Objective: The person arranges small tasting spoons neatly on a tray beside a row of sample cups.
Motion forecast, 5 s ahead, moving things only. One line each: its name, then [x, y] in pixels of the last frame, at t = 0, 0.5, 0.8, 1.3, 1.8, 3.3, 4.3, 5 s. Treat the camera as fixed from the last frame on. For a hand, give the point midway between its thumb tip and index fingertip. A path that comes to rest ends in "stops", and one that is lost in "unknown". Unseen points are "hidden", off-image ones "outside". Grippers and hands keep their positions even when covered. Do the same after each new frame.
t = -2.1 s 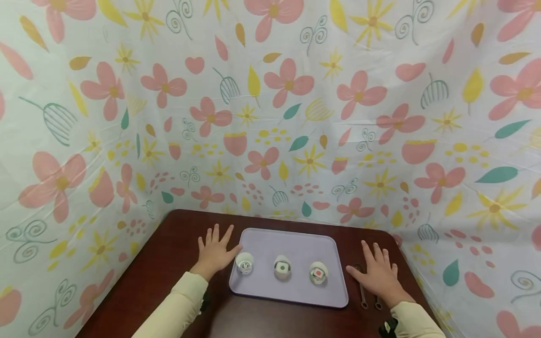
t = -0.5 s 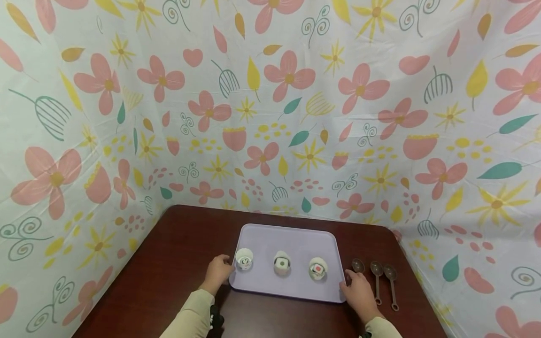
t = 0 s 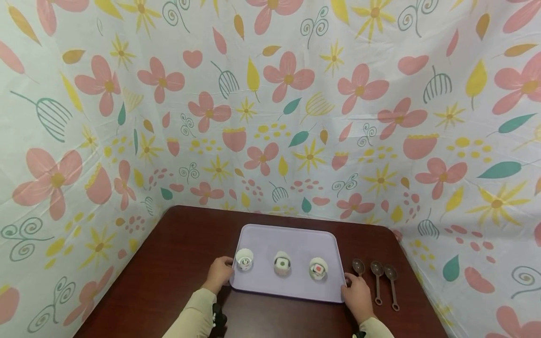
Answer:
small dark brown spoon: [360, 275] [360, 275] [360, 275] [360, 275] [359, 279] [357, 272] [342, 267] [318, 260]
right hand: [356, 282] [356, 283] [356, 283] [371, 274] [372, 279] [368, 274] [354, 269] [329, 262]

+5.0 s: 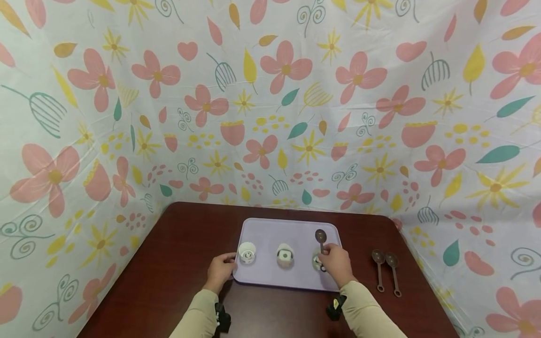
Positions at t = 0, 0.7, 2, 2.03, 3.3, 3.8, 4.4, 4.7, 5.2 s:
small dark brown spoon: [322, 249] [311, 249] [302, 248] [302, 247] [272, 246] [266, 251] [264, 256] stops
right hand: [331, 253] [320, 253] [311, 251] [310, 251] [282, 249] [276, 254] [273, 263] [271, 266] [271, 268]

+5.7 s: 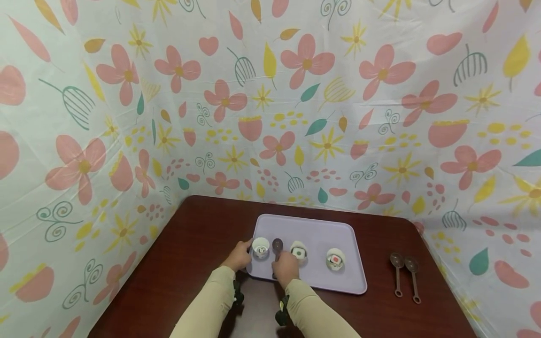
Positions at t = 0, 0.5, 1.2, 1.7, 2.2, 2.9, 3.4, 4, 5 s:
right hand: [285, 265] [285, 264] [284, 264] [285, 267] [290, 263] [333, 255] [372, 247] [404, 256] [408, 281]

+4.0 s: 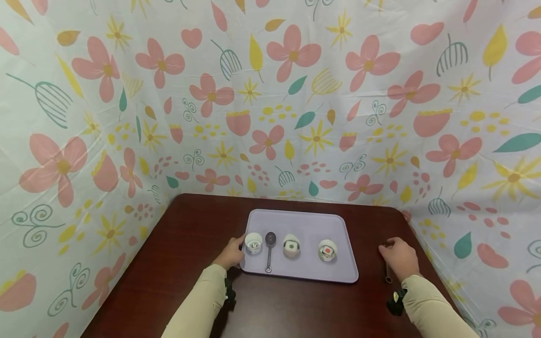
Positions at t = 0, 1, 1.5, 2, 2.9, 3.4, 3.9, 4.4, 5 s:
small dark brown spoon: [388, 269] [387, 260] [388, 259] [387, 260] [367, 246] [352, 244] [339, 242] [326, 241] [313, 245]
right hand: [393, 244] [397, 269] [397, 270] [397, 269] [376, 255] [361, 251] [349, 248] [336, 248] [323, 252]

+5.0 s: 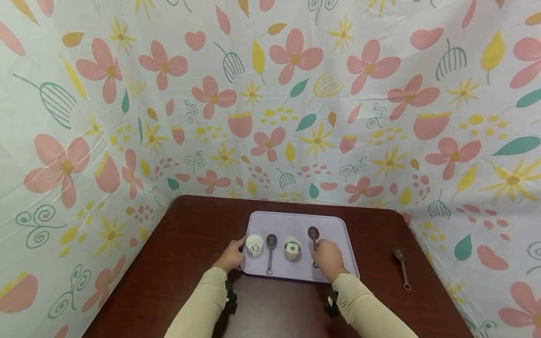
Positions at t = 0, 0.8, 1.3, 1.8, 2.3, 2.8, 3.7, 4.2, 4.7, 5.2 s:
small dark brown spoon: [314, 246] [309, 254] stops
right hand: [325, 253] [319, 261] [320, 263] [320, 262] [319, 262] [318, 262] [328, 251] [351, 247] [381, 249] [399, 251]

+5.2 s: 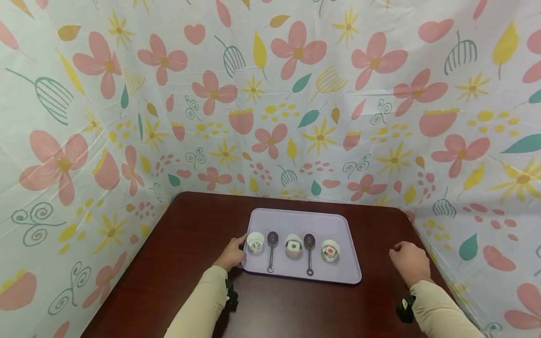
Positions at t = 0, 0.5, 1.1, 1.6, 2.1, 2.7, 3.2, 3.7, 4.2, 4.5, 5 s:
small dark brown spoon: [407, 266] [407, 266] [406, 264] [407, 266] [407, 265] [403, 264] [397, 259] [385, 255] [374, 251] [368, 250] [359, 251]
right hand: [402, 251] [412, 256] [417, 267] [415, 271] [415, 272] [413, 268] [407, 262] [396, 258] [385, 255] [379, 254] [371, 253]

